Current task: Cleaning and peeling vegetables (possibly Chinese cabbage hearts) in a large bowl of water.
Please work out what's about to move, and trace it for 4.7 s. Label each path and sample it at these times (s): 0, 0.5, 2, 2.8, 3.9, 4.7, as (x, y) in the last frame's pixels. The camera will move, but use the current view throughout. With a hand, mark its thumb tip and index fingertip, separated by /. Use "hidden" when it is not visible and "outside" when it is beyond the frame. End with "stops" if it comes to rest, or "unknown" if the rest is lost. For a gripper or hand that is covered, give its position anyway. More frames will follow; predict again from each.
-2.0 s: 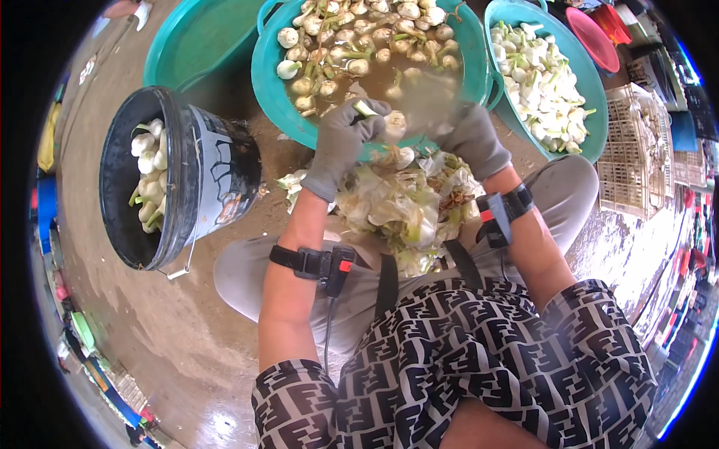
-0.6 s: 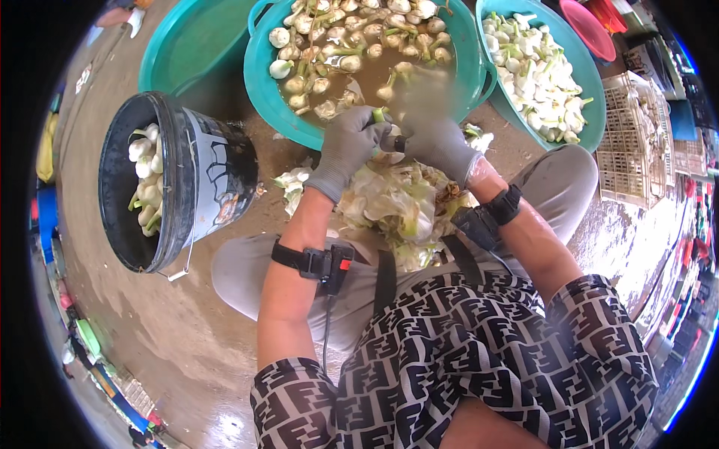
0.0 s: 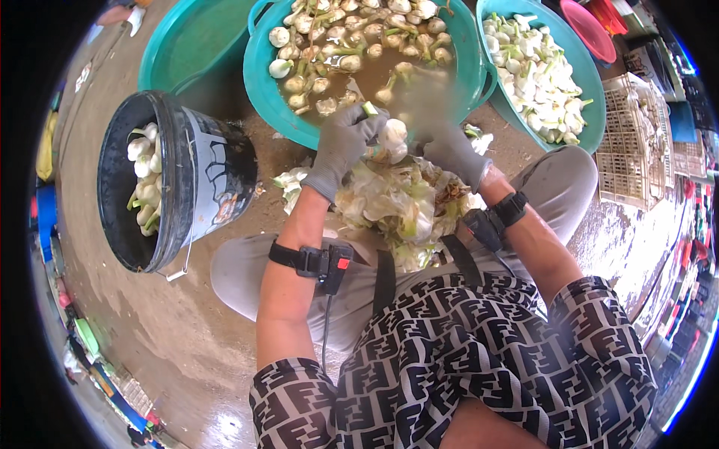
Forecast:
garlic bulb with green stalk: (391, 130) (400, 122) (382, 122) (380, 121) (389, 113) (388, 132)
small dark knife: (416, 146) (417, 149) hidden hidden (400, 134) (413, 146)
left hand: (384, 118)/(384, 117) (392, 126)/(384, 116) (382, 137)/(368, 101) (404, 138)/(384, 106) (392, 124)/(376, 103) (378, 112)/(378, 128)
right hand: (417, 148)/(420, 141) (407, 128)/(403, 123) (399, 122)/(398, 114) (393, 115)/(392, 115) (394, 129)/(393, 122) (395, 150)/(390, 144)

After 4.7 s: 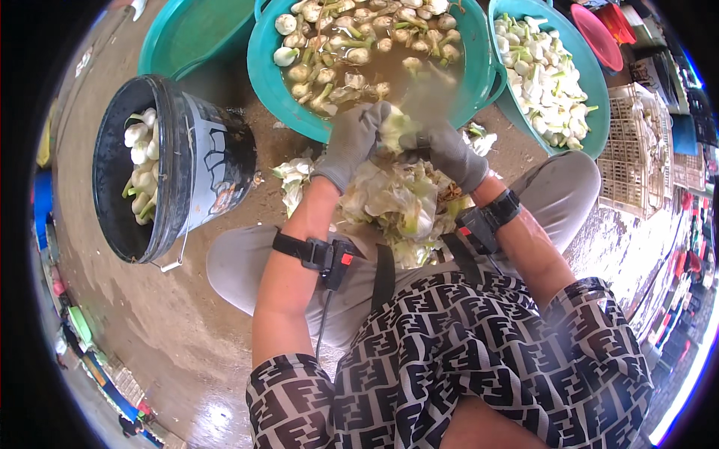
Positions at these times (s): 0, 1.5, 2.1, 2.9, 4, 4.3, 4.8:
garlic bulb with green stalk: (395, 127) (407, 123) (403, 113) (392, 115) (384, 104) (385, 107) (383, 113)
left hand: (386, 106)/(384, 123) (399, 113)/(396, 117) (389, 117)/(393, 110) (376, 95)/(368, 88) (398, 111)/(384, 93) (405, 121)/(384, 92) (372, 95)/(382, 107)
right hand: (402, 146)/(397, 139) (418, 120)/(415, 111) (428, 119)/(419, 115) (408, 115)/(402, 107) (405, 105)/(402, 109) (400, 96)/(404, 106) (400, 116)/(400, 109)

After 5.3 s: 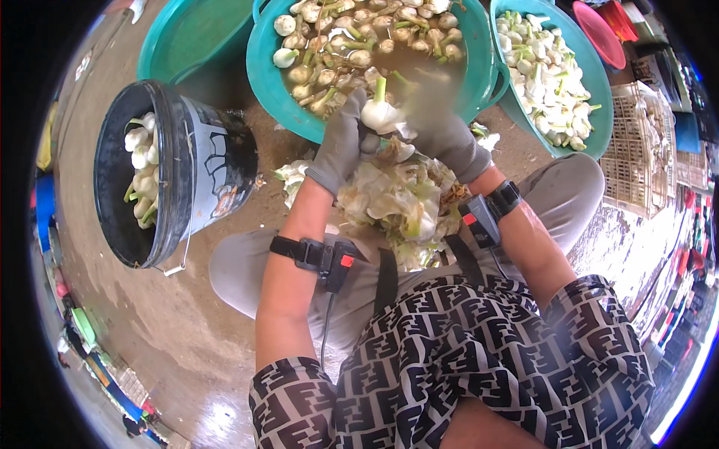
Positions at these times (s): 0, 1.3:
garlic bulb with green stalk: (380, 114) (540, 74)
left hand: (356, 91)/(383, 109) (355, 97)/(356, 93)
right hand: (408, 127)/(405, 124) (533, 71)/(522, 53)

